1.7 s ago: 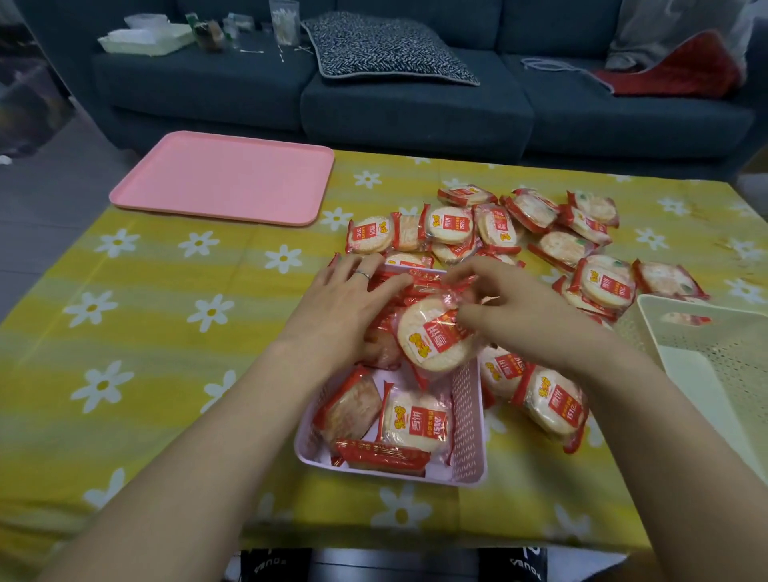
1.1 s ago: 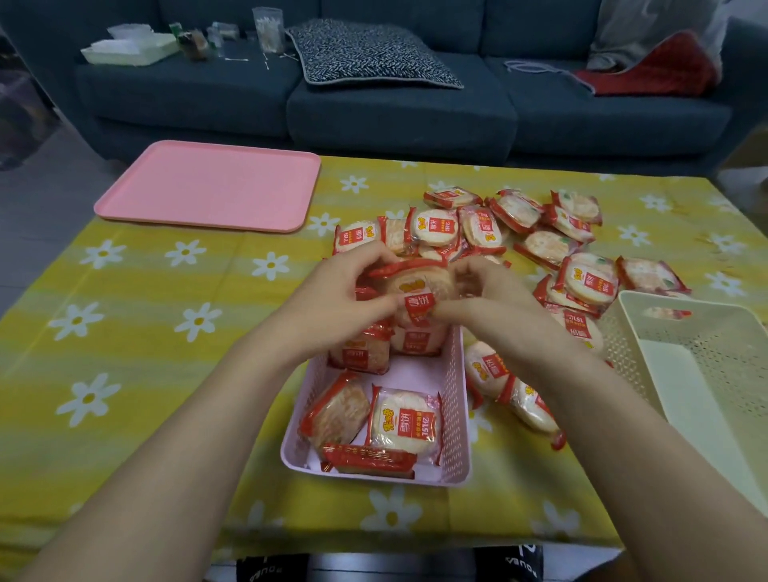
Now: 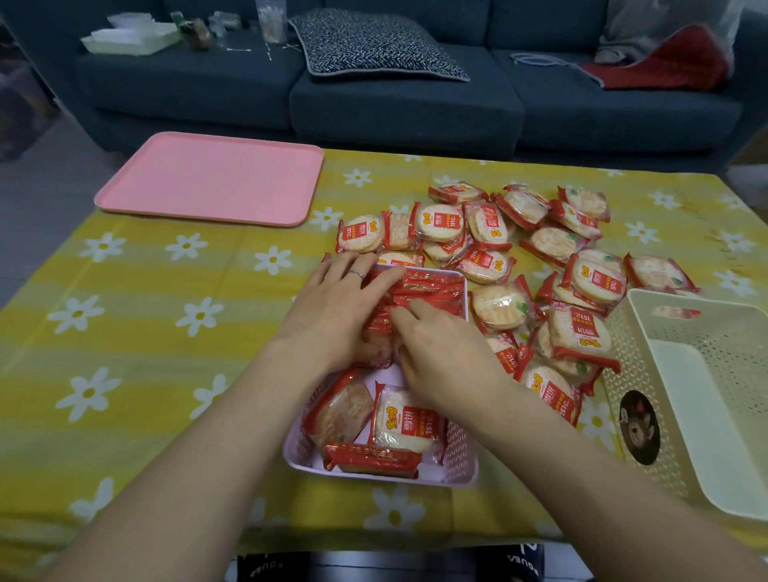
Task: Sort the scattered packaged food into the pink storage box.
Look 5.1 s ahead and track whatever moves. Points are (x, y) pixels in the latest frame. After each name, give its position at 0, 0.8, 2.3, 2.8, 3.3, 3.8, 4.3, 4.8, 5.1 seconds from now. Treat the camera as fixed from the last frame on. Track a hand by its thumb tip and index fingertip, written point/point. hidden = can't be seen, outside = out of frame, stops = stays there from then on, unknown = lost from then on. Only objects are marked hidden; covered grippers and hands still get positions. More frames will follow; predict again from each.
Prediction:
red-edged rice cracker packet: (408, 421) (408, 421) (396, 417) (405, 342) (405, 351) (399, 356) (400, 359) stops
red-edged rice cracker packet: (340, 410) (340, 410) (340, 410) (340, 410) (342, 382) (361, 370) (354, 365) (365, 329) (361, 289)
left hand: (386, 352)/(400, 263) (385, 351)/(394, 252) (382, 339)/(366, 306) (361, 361)/(351, 332) (359, 336)/(357, 331) (342, 313)/(328, 322) (342, 311)/(338, 328) (364, 318)/(358, 307) (351, 313)/(356, 281)
right hand: (409, 345)/(403, 333) (413, 374)/(397, 363) (402, 400)/(364, 370) (431, 333)/(416, 307) (440, 341)/(424, 317) (411, 357)/(401, 324) (357, 369)/(363, 350) (391, 306)/(401, 291) (385, 309)/(402, 283)

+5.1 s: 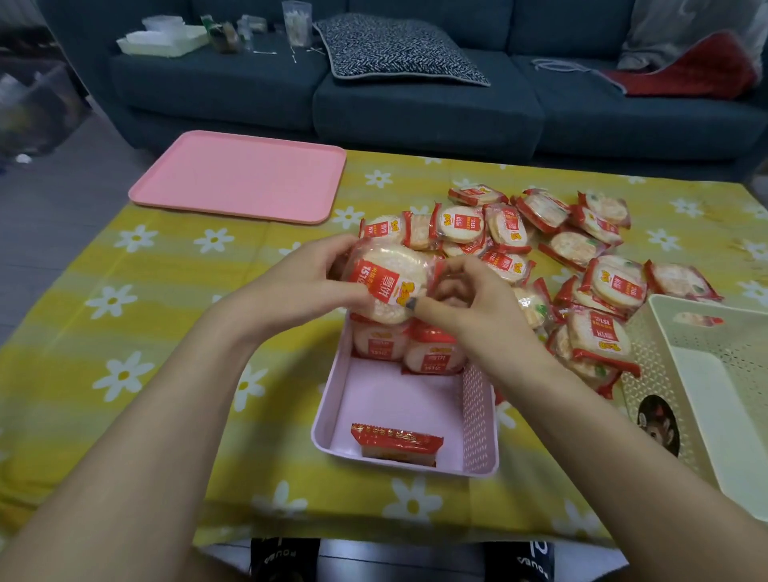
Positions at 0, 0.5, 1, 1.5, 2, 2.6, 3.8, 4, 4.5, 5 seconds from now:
red-edged rice cracker packet: (390, 283) (392, 308) (382, 345) (391, 350) (388, 350) stops
red-edged rice cracker packet: (397, 444) (397, 444) (397, 444) (397, 444) (397, 444) (397, 444) (397, 444) (397, 444) (391, 436) (428, 309)
left hand: (377, 306)/(383, 276) (380, 326)/(391, 293) (382, 350)/(379, 321) (396, 349)/(386, 314) (389, 355)/(411, 258) (391, 351)/(409, 256) (360, 325)/(398, 261) (362, 315)/(394, 256) (370, 294)/(393, 244) (403, 316)/(397, 282)
right hand: (411, 304)/(427, 280) (408, 320)/(389, 284) (392, 347)/(389, 326) (440, 345)/(438, 328) (440, 333)/(432, 308) (437, 380)/(423, 342) (406, 381)/(393, 365) (381, 379)/(387, 387) (383, 454)/(375, 427) (442, 301)/(438, 287)

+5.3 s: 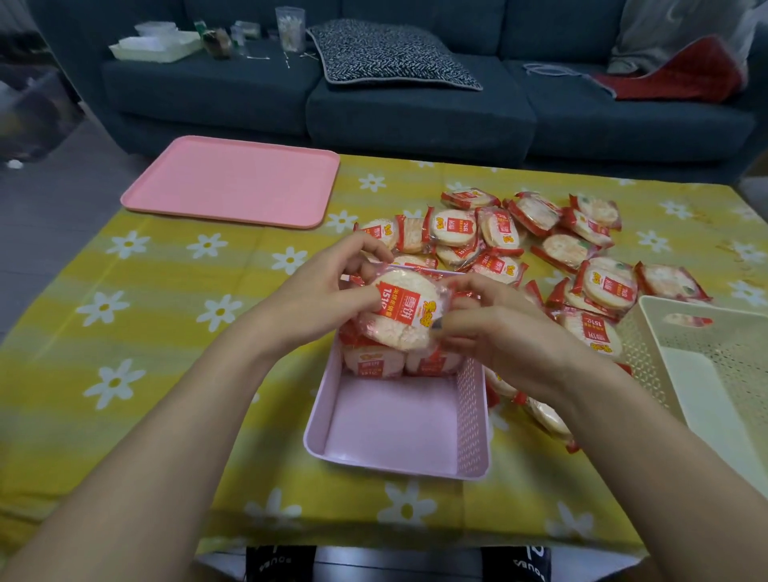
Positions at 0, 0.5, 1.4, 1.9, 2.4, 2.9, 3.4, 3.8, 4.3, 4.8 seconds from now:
red-edged rice cracker packet: (404, 308) (387, 352) (376, 368) (378, 364) (379, 364) (376, 368) (382, 372) stops
bunch of rice cracker packets: (553, 361) (553, 361) (553, 361) (553, 361) (553, 361) (553, 361) (553, 361) (566, 381) (555, 383) (567, 363)
left hand: (379, 302)/(393, 267) (371, 341)/(380, 301) (357, 375)/(355, 261) (369, 373)/(354, 260) (364, 380)/(351, 259) (362, 376)/(355, 261) (440, 352)/(436, 230) (600, 416)/(544, 327) (560, 421)/(509, 332) (576, 388)/(542, 362)
right hand: (431, 332)/(426, 297) (407, 359)/(403, 338) (386, 366)/(397, 339) (383, 391)/(398, 373) (386, 398)/(396, 382) (388, 405)/(404, 389) (525, 333)/(525, 316) (579, 322)/(583, 299) (583, 323)/(575, 307) (575, 331)/(586, 315)

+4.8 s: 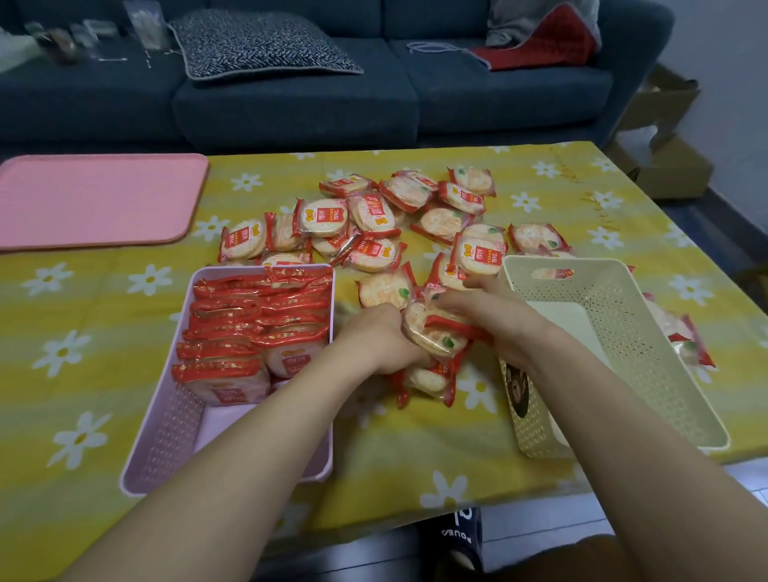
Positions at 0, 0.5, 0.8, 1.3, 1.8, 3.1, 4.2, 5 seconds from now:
bunch of rice cracker packets: (430, 336) (426, 291) (425, 289) (422, 295) (427, 304) (262, 410) hidden hidden
red-edged rice cracker packet: hidden hidden hidden hidden hidden (276, 340) (271, 341) (261, 350)
rice cracker packet with green mark: hidden hidden hidden hidden hidden (185, 482) (170, 445) (170, 445)
left hand: (437, 359)/(405, 340) (441, 261)/(405, 246) (434, 255)/(377, 248) (420, 239)/(407, 287) (428, 258)/(415, 295) (235, 424)/(251, 367) (260, 340)/(238, 335) (262, 364)/(248, 337)
right hand: (429, 303)/(451, 285) (458, 249)/(494, 227) (451, 240)/(458, 243) (425, 243)/(451, 246) (427, 269)/(433, 289) (251, 397)/(281, 302) (287, 340)/(288, 297) (296, 352)/(295, 303)

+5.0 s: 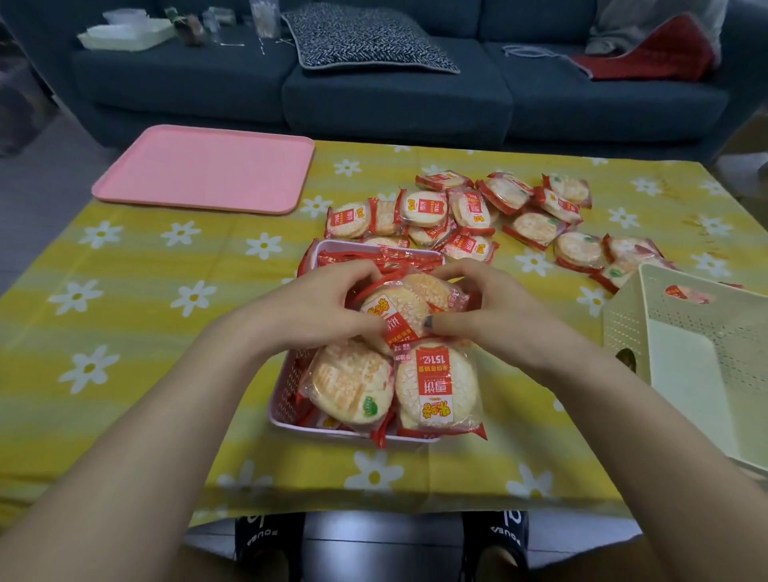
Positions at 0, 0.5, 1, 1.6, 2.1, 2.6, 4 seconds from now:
red-edged rice cracker packet: (391, 318) (411, 304) (408, 309) (407, 320) (407, 343) (408, 346) hidden
red-edged rice cracker packet: (432, 296) (458, 267) (450, 263) (473, 257) (441, 294) (437, 291) (390, 336)
left hand: (390, 331)/(382, 305) (409, 298)/(413, 276) (396, 308)/(409, 277) (397, 320)/(398, 294) (400, 328)/(381, 308) (383, 356)/(389, 342) (348, 348)/(348, 330)
right hand: (424, 325)/(425, 281) (467, 270)/(469, 245) (459, 266)/(458, 236) (478, 249)/(481, 220) (443, 293)/(435, 267) (445, 290)/(446, 239) (407, 346)/(408, 320)

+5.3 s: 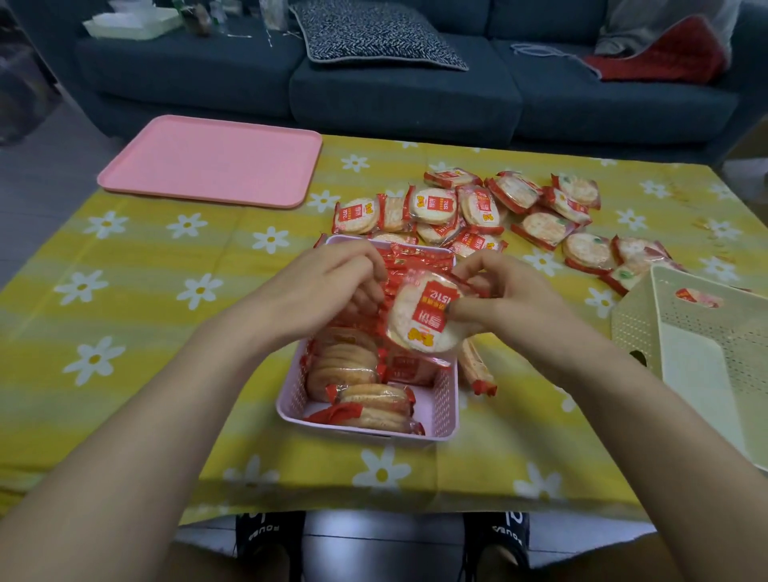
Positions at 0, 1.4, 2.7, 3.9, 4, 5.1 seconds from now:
rice cracker packet with green mark: (428, 313) (420, 338) (397, 351) stops
left hand: (364, 275)/(385, 285) (392, 348)/(398, 313) (364, 345)/(360, 330) (364, 343)/(364, 335) (363, 345)/(367, 337) (343, 306)/(336, 299)
right hand: (446, 313)/(448, 287) (432, 342)/(405, 298) (413, 355)/(405, 340) (411, 378)/(410, 335) (417, 373)/(412, 332) (409, 376)/(413, 324)

